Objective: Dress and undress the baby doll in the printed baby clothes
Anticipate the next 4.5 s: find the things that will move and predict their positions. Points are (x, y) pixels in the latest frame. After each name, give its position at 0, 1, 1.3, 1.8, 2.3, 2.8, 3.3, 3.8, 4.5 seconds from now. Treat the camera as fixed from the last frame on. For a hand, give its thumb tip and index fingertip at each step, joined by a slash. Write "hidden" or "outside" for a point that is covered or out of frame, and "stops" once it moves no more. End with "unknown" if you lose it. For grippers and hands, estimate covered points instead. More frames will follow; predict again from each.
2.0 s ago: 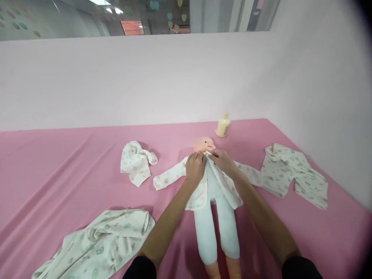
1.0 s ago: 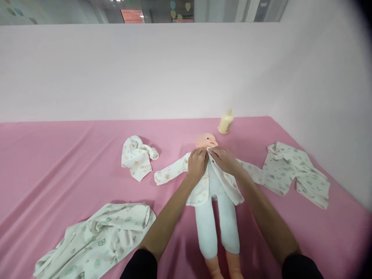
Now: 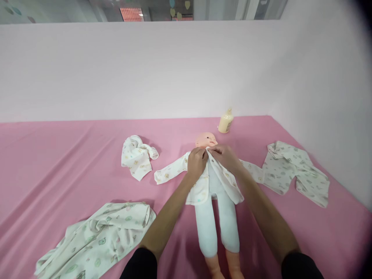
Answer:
left hand: (205, 153)/(206, 158) (205, 153)/(209, 157) (206, 150)/(209, 155) (204, 152)/(206, 156) (205, 154)/(206, 158) (206, 156)/(205, 158) (210, 169)/(207, 171) (201, 167)/(202, 166) (205, 163)/(203, 169)
right hand: (210, 150)/(208, 154) (209, 151)/(208, 154) (210, 153)/(208, 154) (211, 153)/(210, 156) (212, 153)/(212, 159) (214, 155)/(222, 158) (214, 164)/(220, 166) (216, 162)/(219, 163) (217, 164)/(217, 164)

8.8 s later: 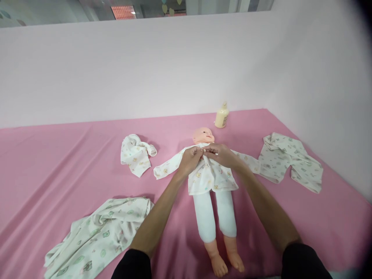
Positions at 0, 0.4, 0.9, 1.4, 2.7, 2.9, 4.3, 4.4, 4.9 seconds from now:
right hand: (205, 153)/(204, 157) (206, 152)/(204, 156) (207, 153)/(205, 157) (208, 152)/(204, 155) (209, 154)/(206, 153) (209, 154)/(205, 153) (209, 158)/(210, 156) (209, 160)/(209, 159) (208, 171)/(215, 170)

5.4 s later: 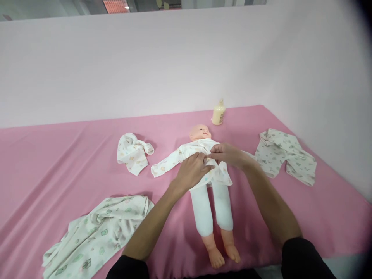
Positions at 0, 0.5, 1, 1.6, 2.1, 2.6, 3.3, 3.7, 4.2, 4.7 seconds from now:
left hand: (213, 165)/(206, 165) (205, 159)/(204, 164) (202, 161)/(203, 163) (201, 162)/(204, 161) (203, 160)/(205, 153) (204, 160)/(206, 156) (202, 156)/(204, 158) (200, 155)/(203, 158) (199, 153)/(205, 154) (202, 152)/(204, 157)
right hand: (208, 157)/(213, 159) (209, 154)/(213, 159) (210, 152)/(213, 157) (210, 153)/(212, 156) (210, 152)/(213, 155) (210, 152)/(212, 155) (207, 152)/(207, 153) (203, 151)/(204, 152) (202, 151)/(203, 153) (201, 154)/(204, 157)

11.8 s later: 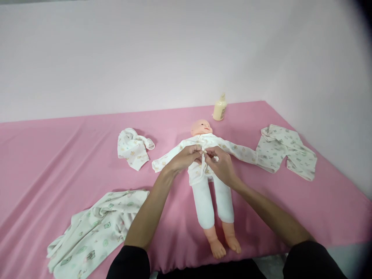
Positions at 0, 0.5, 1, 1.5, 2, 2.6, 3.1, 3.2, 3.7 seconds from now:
left hand: (206, 152)/(203, 156) (208, 150)/(204, 155) (206, 150)/(206, 154) (208, 177)/(209, 164) (194, 187)/(202, 187) (200, 141)/(205, 139) (203, 140)/(204, 139) (203, 141)/(204, 140) (203, 140)/(203, 142)
right hand: (207, 155)/(205, 155) (208, 155)/(205, 155) (207, 153)/(205, 153) (215, 178)/(215, 170) (230, 179)/(226, 181) (209, 139)/(210, 142) (207, 140)/(209, 142) (209, 139)/(211, 142) (209, 136)/(211, 139)

